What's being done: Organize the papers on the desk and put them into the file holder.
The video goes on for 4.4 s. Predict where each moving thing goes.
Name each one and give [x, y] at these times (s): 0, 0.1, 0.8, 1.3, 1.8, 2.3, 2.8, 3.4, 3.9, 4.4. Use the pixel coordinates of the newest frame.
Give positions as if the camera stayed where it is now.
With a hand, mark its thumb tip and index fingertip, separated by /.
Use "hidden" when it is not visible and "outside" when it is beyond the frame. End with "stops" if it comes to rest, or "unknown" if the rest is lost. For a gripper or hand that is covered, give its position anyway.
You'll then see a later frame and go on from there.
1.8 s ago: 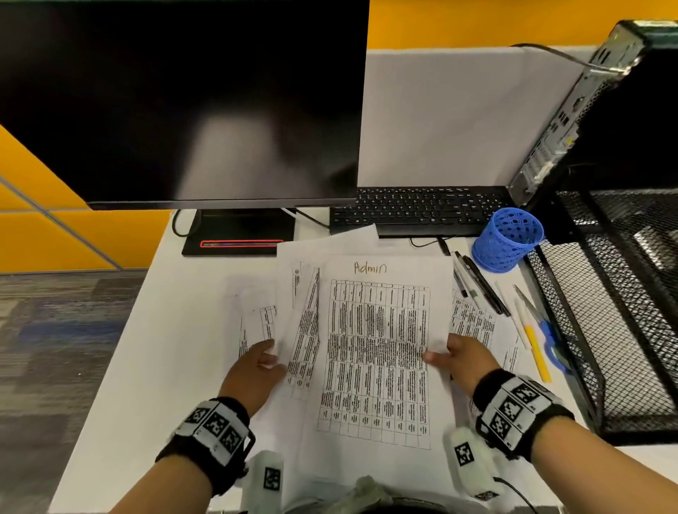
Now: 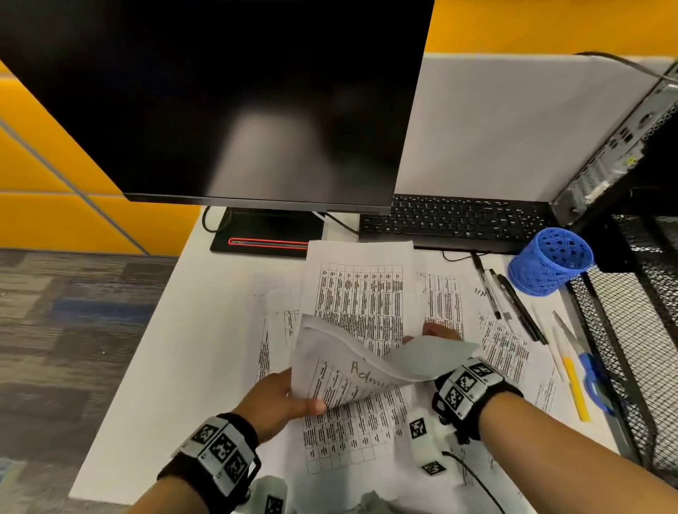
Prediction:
paper stack with brown Admin heading: [358, 387] [357, 387] [382, 348] [393, 280] [407, 265] [393, 259] [416, 248] [416, 244] hidden hidden
left hand: [328, 405]/[326, 377] [330, 402]/[323, 382] [344, 324]/[337, 309] [347, 267]/[314, 218] [341, 269]/[318, 231] [327, 262]/[322, 237] [352, 276]/[355, 249] [355, 264]/[358, 234] unknown
right hand: [410, 342]/[410, 340] [415, 339]/[422, 347] [466, 346]/[457, 332] [464, 284]/[463, 257] [483, 244]/[521, 194] [494, 200]/[533, 136] [473, 281]/[475, 252] [505, 317]/[494, 297] unknown

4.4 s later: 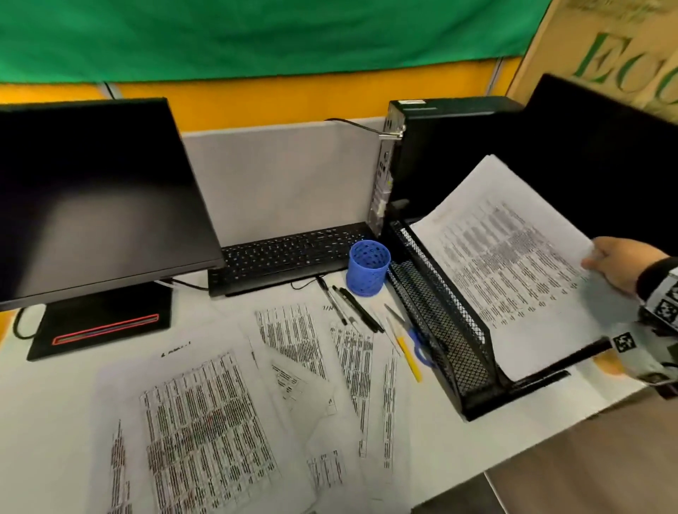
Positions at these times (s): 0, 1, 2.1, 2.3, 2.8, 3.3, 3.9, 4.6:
stack of printed table sheets: [203, 429] [203, 429] [181, 436] [185, 412] [216, 379] [229, 368] [226, 301] [243, 308]

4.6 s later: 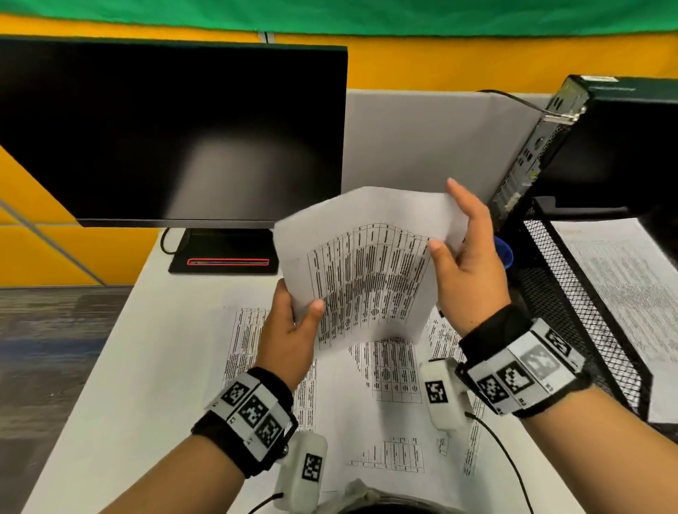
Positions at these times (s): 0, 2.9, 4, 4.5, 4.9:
stack of printed table sheets: [366, 276] [631, 298] stops
stack of printed table sheets: [244, 344] [244, 344] [287, 381] [320, 386] [343, 349]

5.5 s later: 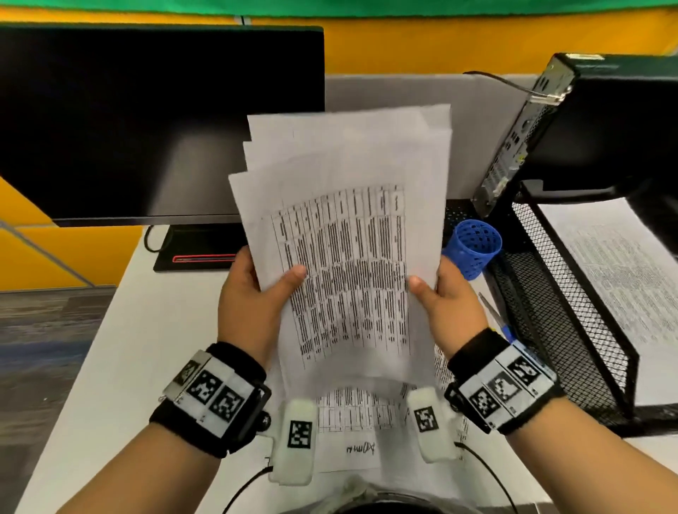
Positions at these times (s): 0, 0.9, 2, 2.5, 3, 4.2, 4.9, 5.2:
stack of printed table sheets: [344, 265] [333, 269] [333, 250] hidden hidden [628, 283] stops
paper stack marked Admin and 12: [355, 415] [355, 415] [355, 415] [355, 415] [355, 415] [355, 415] [345, 375] [339, 386]
left hand: [302, 270]/[281, 239] [277, 279]/[274, 261] [288, 282]/[296, 262] unknown
right hand: [408, 277]/[407, 252] [413, 204]/[424, 162] [428, 315]/[421, 297] unknown

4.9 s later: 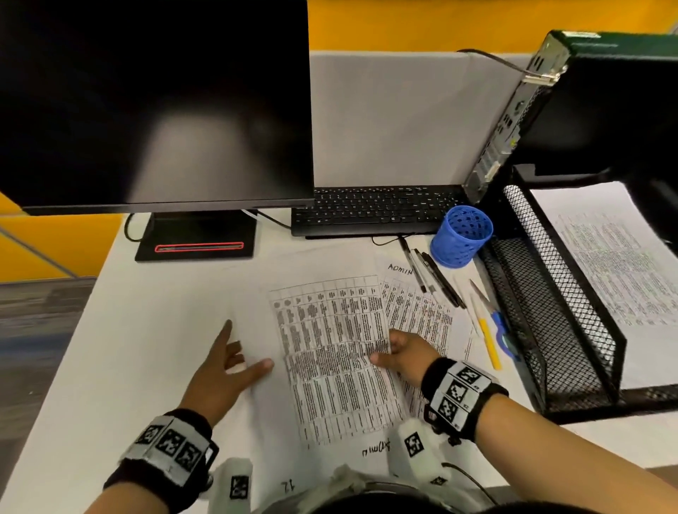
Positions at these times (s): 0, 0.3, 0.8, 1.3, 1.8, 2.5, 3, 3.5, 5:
paper stack marked Admin and 12: [334, 366] [328, 377] [346, 364] [353, 376] [355, 360] [344, 330] [338, 363] [341, 365] [304, 381]
clear pen with black cap: [412, 264] [412, 264] [412, 264] [412, 264] [395, 257] [432, 277] stops
white pen with black cap: [425, 270] [425, 270] [425, 270] [425, 270] [419, 264] [446, 284] stops
black pen: [443, 279] [443, 279] [443, 279] [443, 279] [428, 268] [460, 290] stops
left hand: [275, 361]/[241, 322] [282, 357]/[267, 344] [287, 381]/[305, 370] [291, 385]/[314, 373] [307, 381]/[323, 372] [298, 371]/[299, 356] [294, 383]/[297, 381] [287, 332]/[276, 318] [251, 391]/[267, 394]
right hand: [374, 356]/[375, 347] [403, 353]/[393, 330] [428, 357]/[466, 330] [410, 372]/[424, 342] [396, 312]/[380, 276] [441, 312]/[437, 307] [391, 325]/[410, 336] [397, 340]/[389, 310] [403, 327]/[425, 312]

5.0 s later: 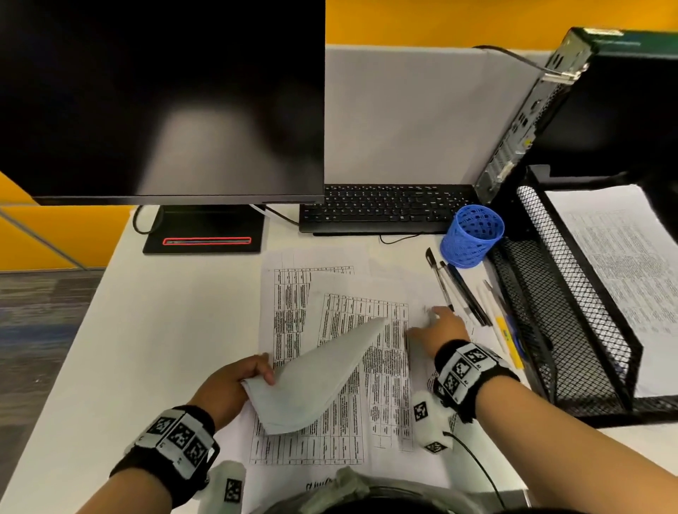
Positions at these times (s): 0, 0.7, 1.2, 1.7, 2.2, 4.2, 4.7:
paper stack marked Admin and 12: [312, 379] [315, 381] [314, 380] [319, 349] [338, 254] hidden hidden
left hand: [256, 387]/[272, 390] [256, 387]/[274, 391] [256, 387]/[275, 390] [271, 370]/[271, 368] [288, 252]/[248, 222] unknown
right hand: [410, 327]/[432, 312] [383, 339]/[404, 340] [361, 342]/[382, 344] [401, 320]/[394, 312] [419, 249]/[410, 244] unknown

